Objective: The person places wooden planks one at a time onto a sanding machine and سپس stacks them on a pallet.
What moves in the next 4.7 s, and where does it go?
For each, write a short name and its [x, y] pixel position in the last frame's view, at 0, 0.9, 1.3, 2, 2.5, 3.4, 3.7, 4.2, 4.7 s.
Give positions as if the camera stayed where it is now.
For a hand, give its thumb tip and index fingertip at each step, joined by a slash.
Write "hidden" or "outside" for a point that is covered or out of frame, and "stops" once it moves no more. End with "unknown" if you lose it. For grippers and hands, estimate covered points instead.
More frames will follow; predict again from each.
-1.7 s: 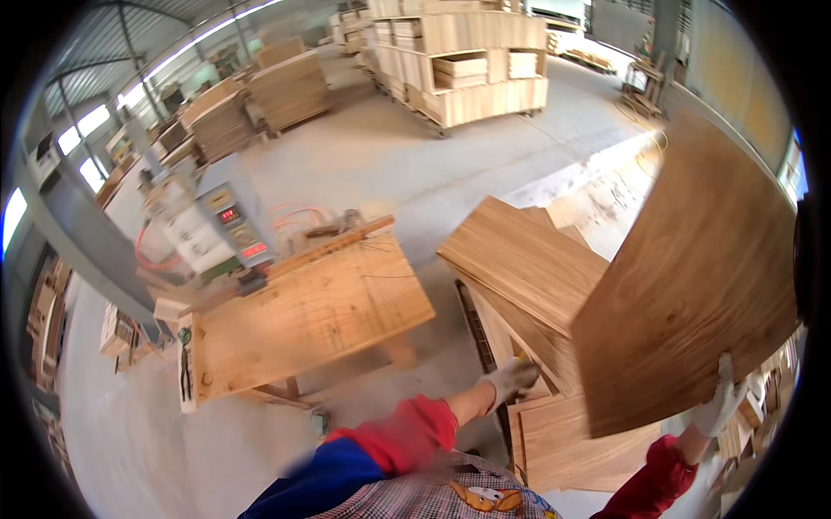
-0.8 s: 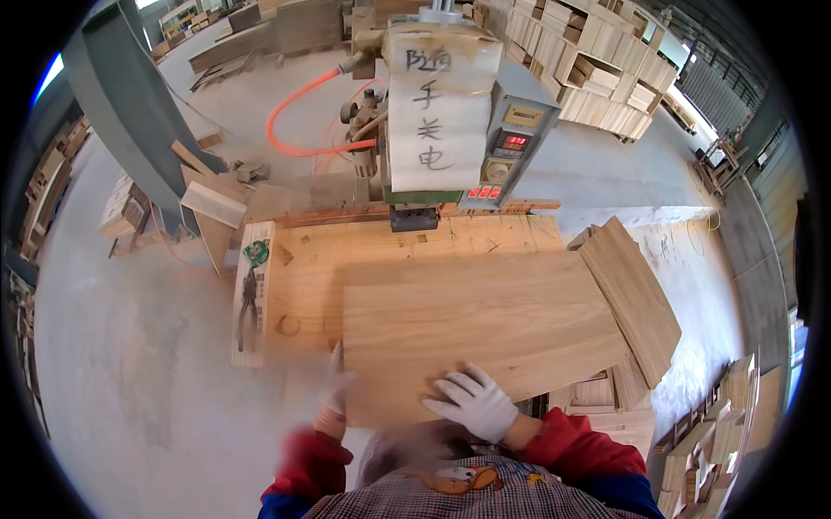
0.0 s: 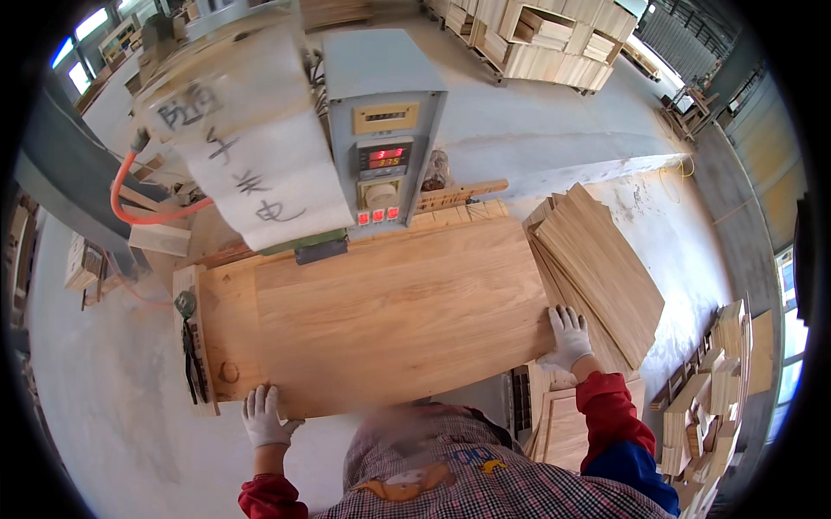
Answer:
wooden plank: [405, 318] [366, 294] [342, 301] [330, 302] [329, 296] [331, 293] [337, 289] [339, 289] [344, 312]
left hand: [300, 423]/[272, 389] [284, 400]/[255, 371] [268, 401]/[241, 373] [260, 403]/[237, 372] [261, 401]/[239, 372] [251, 399]/[242, 373] [253, 400]/[242, 372] [263, 404]/[245, 370] [246, 401]/[228, 362]
right hand: [541, 360]/[553, 308] [532, 334]/[542, 284] [519, 336]/[531, 283] [525, 334]/[533, 282] [521, 336]/[534, 284] [522, 337]/[534, 288] [534, 334]/[539, 285] [520, 342]/[531, 290] [498, 346]/[513, 299]

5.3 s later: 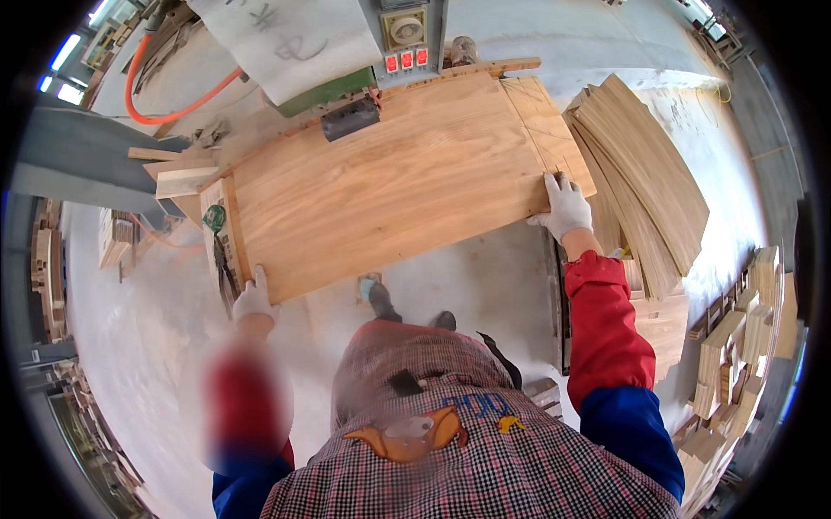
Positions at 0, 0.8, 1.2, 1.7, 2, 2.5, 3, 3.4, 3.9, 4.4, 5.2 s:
wooden plank: [392, 188] [389, 188] [393, 185] [386, 186] [388, 188] [387, 186] [386, 185] [421, 198] [539, 265] [574, 384] [626, 338]
left hand: [277, 307]/[255, 264] [279, 309]/[257, 267] [280, 310]/[257, 268] [281, 309]/[258, 267] [283, 309]/[258, 267] [283, 307]/[258, 265] [281, 305]/[259, 263] [314, 306]/[308, 294] [416, 331]/[428, 331] [527, 382]/[526, 377] [575, 346]/[571, 348]
right hand: [535, 219]/[548, 173] [538, 224]/[551, 176] [537, 224]/[550, 176] [537, 223]/[550, 177] [537, 223]/[551, 176] [537, 223]/[552, 176] [533, 220]/[554, 176] [468, 265]/[451, 260] [561, 344]/[557, 337] [567, 439]/[558, 436] [584, 397]/[580, 394]

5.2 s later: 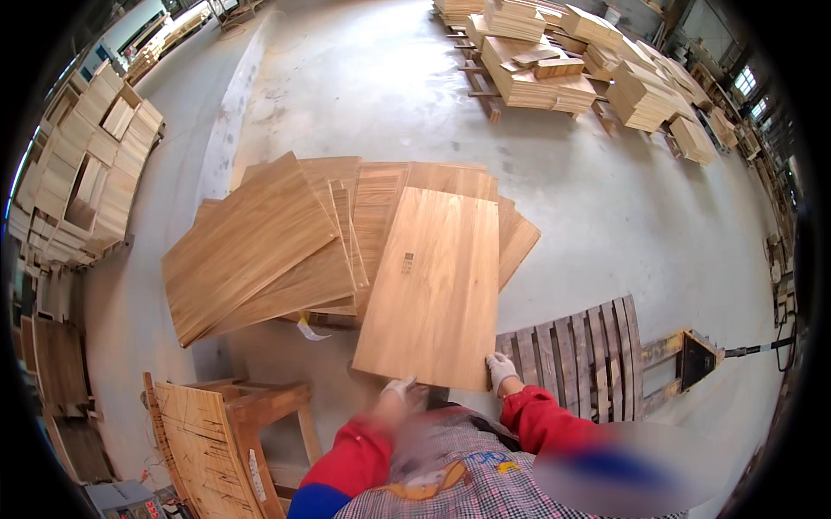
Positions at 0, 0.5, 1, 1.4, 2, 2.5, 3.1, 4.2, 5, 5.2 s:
wooden plank: [432, 287] [304, 367] stops
wooden plank: [247, 244] [247, 244] [243, 254] [275, 267] [287, 349] [264, 465] [235, 491] [234, 492] [240, 488] [239, 487]
left hand: [411, 375]/[414, 375] [308, 344]/[306, 335] [199, 341]/[193, 337] [212, 339]/[215, 349] [256, 465]/[265, 469] outside outside outside stops
right hand: [487, 355]/[486, 352] [457, 314]/[456, 309] [359, 231]/[373, 215] [420, 222]/[429, 233] [436, 240]/[435, 246] [298, 327]/[301, 326] [279, 406]/[238, 377] [262, 394]/[218, 373] [261, 389]/[221, 365] [263, 390]/[221, 364]

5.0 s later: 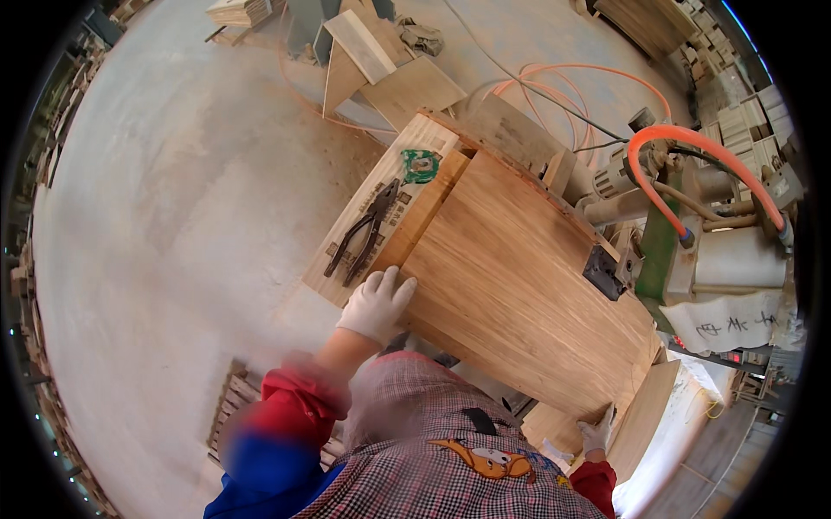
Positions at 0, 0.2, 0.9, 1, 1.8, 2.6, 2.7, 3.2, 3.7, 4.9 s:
wooden plank: [526, 283] [526, 282] [527, 283] [526, 283] [525, 279] [531, 306] [527, 313] [547, 324] [555, 323] [548, 314]
left hand: [400, 327]/[412, 280] [399, 326]/[412, 279] [396, 323]/[411, 278] [395, 324]/[410, 279] [396, 326]/[411, 280] [390, 318]/[409, 259] [385, 317]/[404, 257] [373, 300]/[400, 237] [372, 294]/[394, 231] [373, 307]/[393, 241]

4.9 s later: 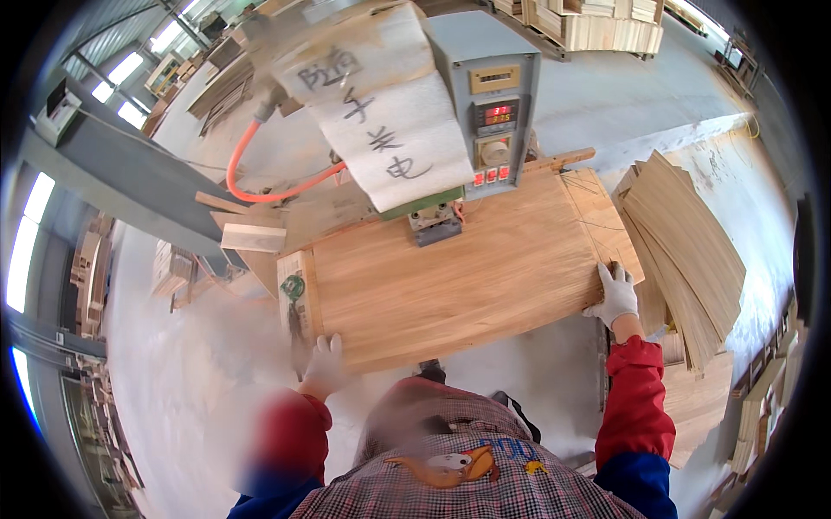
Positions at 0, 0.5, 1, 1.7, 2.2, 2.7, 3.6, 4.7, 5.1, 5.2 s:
wooden plank: [461, 275] [467, 279] [470, 284] [462, 289] [521, 308] [636, 419] [690, 425] [686, 414] stops
wooden plank: [688, 240] [688, 240] [688, 240] [688, 240] [688, 240] [688, 240] [688, 240] [683, 249] [691, 333] [693, 341]
left hand: [359, 381]/[332, 335] [362, 383]/[336, 333] [357, 380]/[334, 330] [344, 375]/[327, 328] [356, 362]/[364, 365] [477, 379]/[486, 376] [618, 434]/[616, 426] [604, 211]/[604, 213] [621, 323]/[623, 318] [629, 333]/[630, 327]
right hand: [590, 317]/[602, 265] [589, 314]/[602, 264] [588, 314]/[602, 262] [581, 309]/[599, 261] [497, 360]/[489, 353] [604, 425]/[598, 415] [627, 471]/[620, 467] [705, 351]/[710, 356] [702, 414]/[692, 413] [693, 409]/[681, 403]

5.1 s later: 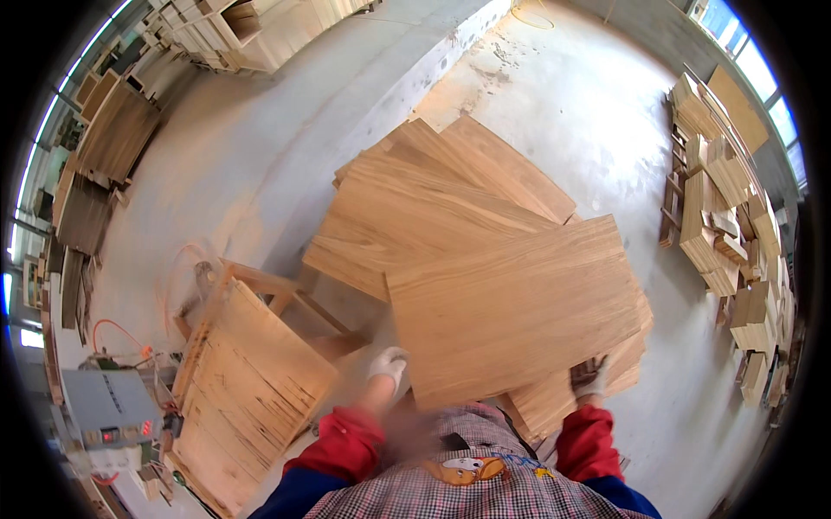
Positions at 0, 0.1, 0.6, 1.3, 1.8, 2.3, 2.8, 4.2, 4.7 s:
wooden plank: [513, 311] [522, 317] [614, 307] outside [247, 466] [224, 437] [226, 432] [238, 417] [235, 413]
left hand: [404, 363]/[405, 356] [420, 367]/[421, 359] [519, 411]/[517, 402] outside/[243, 517] [255, 509]/[253, 499] [261, 506]/[241, 503] [261, 503]/[240, 501] [253, 505]/[230, 496] [253, 504]/[232, 495]
right hand: [607, 355]/[596, 353] [588, 360]/[572, 356] [662, 313]/[664, 297] outside [314, 485]/[295, 480] [306, 449]/[269, 418] [331, 413]/[298, 355] [359, 380]/[331, 324] [352, 387]/[328, 327]

